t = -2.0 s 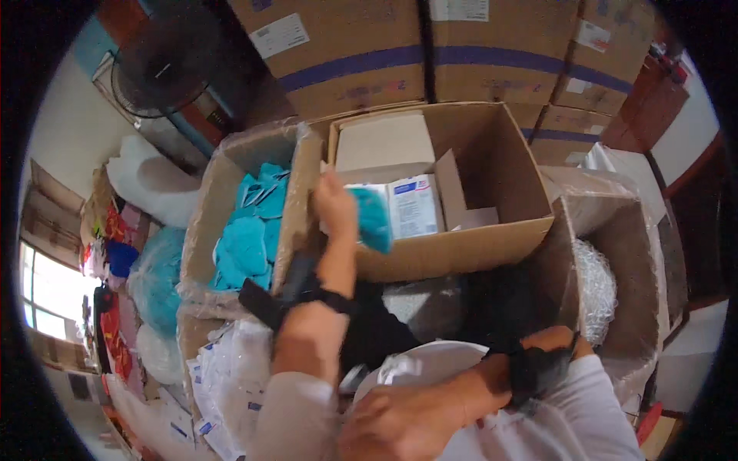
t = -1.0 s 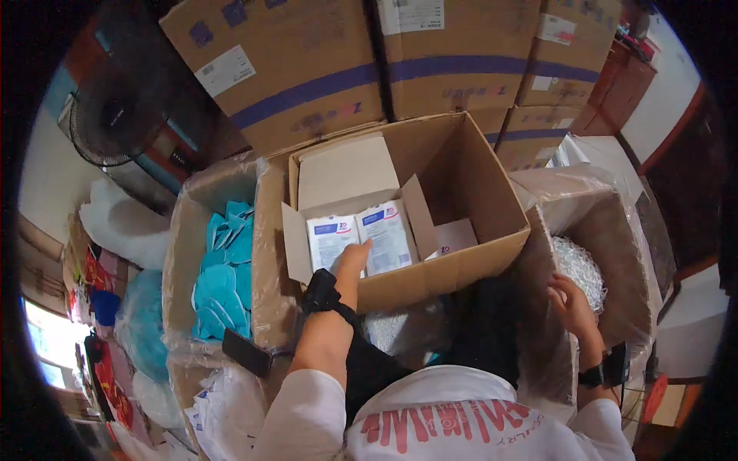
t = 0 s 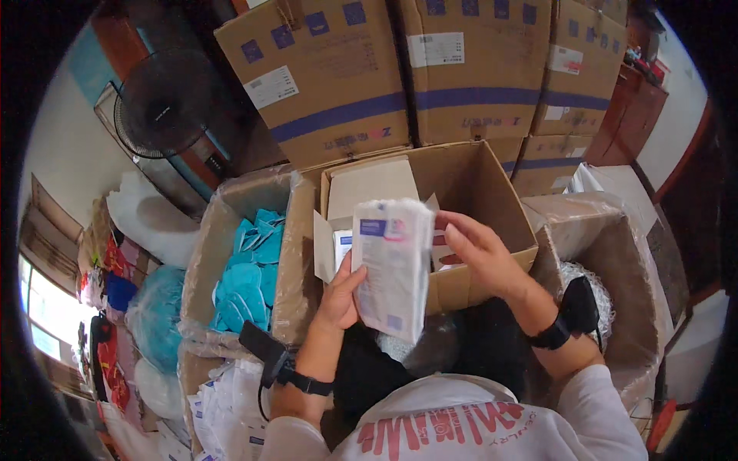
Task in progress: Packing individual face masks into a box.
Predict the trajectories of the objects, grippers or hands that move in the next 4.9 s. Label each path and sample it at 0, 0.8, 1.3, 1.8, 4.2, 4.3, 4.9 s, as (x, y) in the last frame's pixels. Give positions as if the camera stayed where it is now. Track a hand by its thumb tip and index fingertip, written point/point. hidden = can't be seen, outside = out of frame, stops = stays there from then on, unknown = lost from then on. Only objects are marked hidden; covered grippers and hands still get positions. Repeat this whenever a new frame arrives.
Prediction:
white mask packets: (392, 269) (396, 367) (394, 382) (367, 339) (259, 384) (206, 390) hidden
teal face mask with white straps: hidden hidden hidden (363, 310) (431, 201) (484, 173) (436, 261)
teal face mask with white straps: hidden hidden hidden hidden (510, 264) (541, 234) (478, 323)
left hand: (365, 269)/(366, 245) (415, 338)/(405, 336) (413, 347)/(407, 351) (335, 269)/(339, 271) (233, 364)/(231, 360) (179, 407)/(174, 402) (211, 385)/(213, 385)
right hand: (446, 234)/(435, 218) (428, 348)/(434, 341) (423, 359)/(438, 350) (408, 386)/(426, 371) (487, 240)/(477, 223) (531, 210)/(516, 200) (475, 270)/(479, 274)

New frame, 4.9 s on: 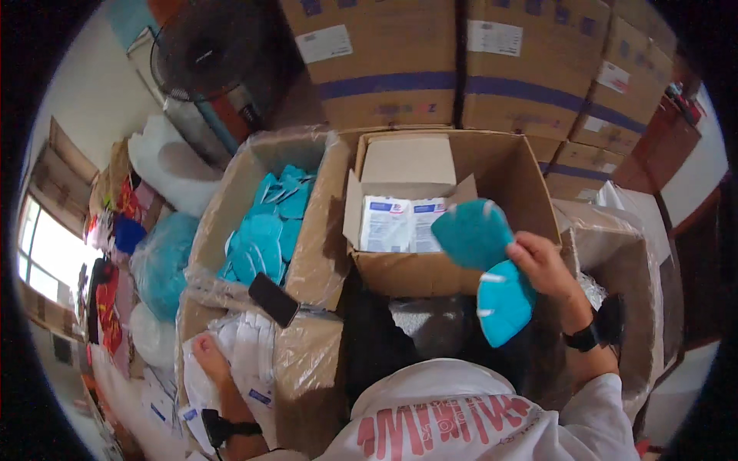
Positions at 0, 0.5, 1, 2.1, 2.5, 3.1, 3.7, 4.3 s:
teal face mask with white straps: (473, 234) (487, 314) (439, 239) (460, 281) (456, 280) (455, 283) (446, 279) (406, 295)
teal face mask with white straps: (504, 303) (533, 349) (551, 295) (468, 285) hidden hidden hidden hidden
left hand: (211, 335)/(213, 336) (487, 326)/(507, 296) (419, 242)/(422, 237) (446, 281)/(450, 277) (436, 293)/(442, 279) (439, 289)/(447, 278) (428, 278)/(436, 272) (487, 297)/(483, 258)
right hand: (509, 249)/(511, 255) (515, 319)/(515, 305) (554, 247)/(564, 251) (452, 243)/(459, 217) (486, 262)/(487, 251) (485, 270)/(485, 258) (483, 274)/(477, 264) (461, 300)/(458, 276)

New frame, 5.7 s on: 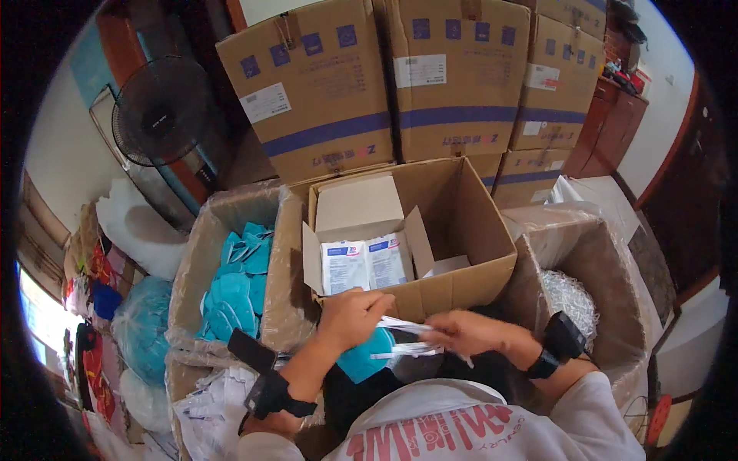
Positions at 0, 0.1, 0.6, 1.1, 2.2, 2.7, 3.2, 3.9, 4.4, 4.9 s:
teal face mask with white straps: (366, 353) (354, 353) (348, 418) (342, 429) (380, 392) (337, 308) (315, 305) (303, 327) (297, 328) (369, 371)
left hand: (390, 301)/(386, 304) (377, 300)/(375, 302) (401, 392)/(405, 388) (389, 404)/(390, 404) (384, 350)/(390, 349) (320, 225)/(344, 227) (300, 227)/(327, 222) (287, 247)/(307, 242) (295, 280)/(295, 282) (388, 328)/(393, 324)
right hand: (426, 340)/(427, 341) (432, 321)/(433, 323) (427, 324)/(421, 334) (402, 399)/(398, 395) (522, 326)/(520, 335) (399, 271)/(378, 292) (380, 333)/(383, 339) (346, 308)/(344, 298) (387, 291)/(382, 302) (389, 312)/(381, 310)

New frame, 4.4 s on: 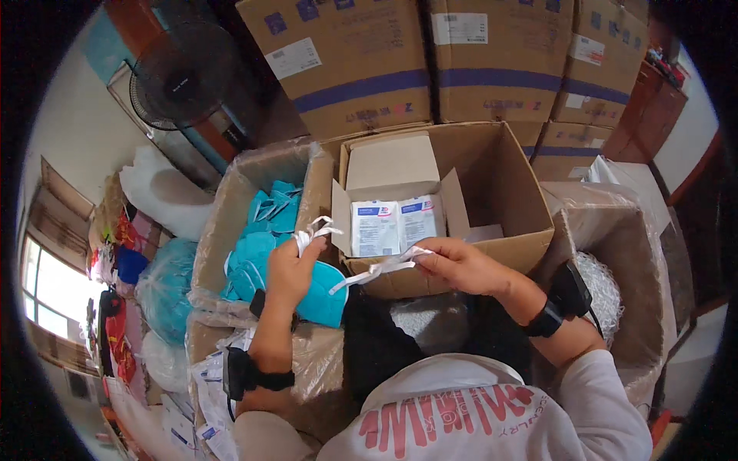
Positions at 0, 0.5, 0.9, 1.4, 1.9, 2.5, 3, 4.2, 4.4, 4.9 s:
teal face mask with white straps: (321, 293) (393, 343) (376, 336) (381, 360) (375, 387) (388, 378) (391, 372) (387, 373) (395, 377) (379, 391)
left hand: (321, 240)/(321, 243) (418, 297)/(423, 293) (393, 289)/(396, 300) (410, 317)/(412, 322) (410, 360)/(408, 366) (413, 323)/(416, 341) (411, 325)/(410, 327) (407, 335)/(413, 325) (423, 334)/(427, 329) (418, 357)/(413, 365)
right hand: (420, 258)/(414, 270) (421, 280)/(412, 278) (415, 300)/(413, 314) (410, 320)/(418, 338) (428, 362)/(430, 370) (434, 327)/(432, 338) (432, 326)/(424, 326) (428, 329)/(425, 334) (424, 334)/(427, 331) (424, 362)/(425, 361)

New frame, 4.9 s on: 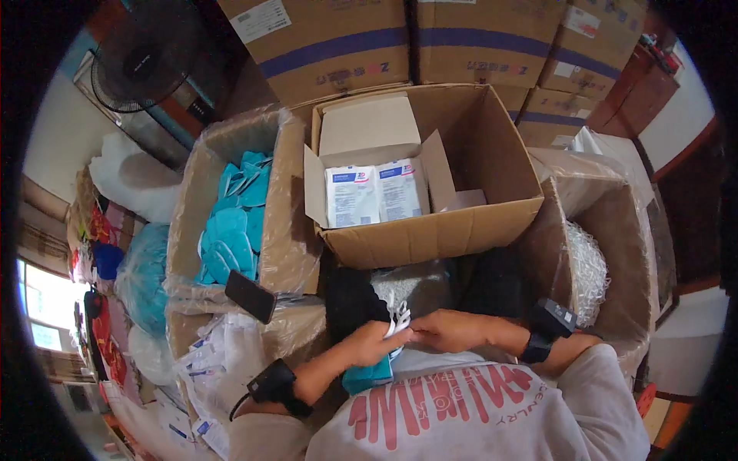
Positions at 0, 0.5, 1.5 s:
teal face mask with white straps: (368, 373) (378, 361) (382, 330)
left hand: (407, 335)/(402, 342) (431, 366)/(429, 362) (386, 277)/(382, 273)
right hand: (413, 340)/(414, 338) (500, 371)/(495, 370) (407, 315)/(390, 322)

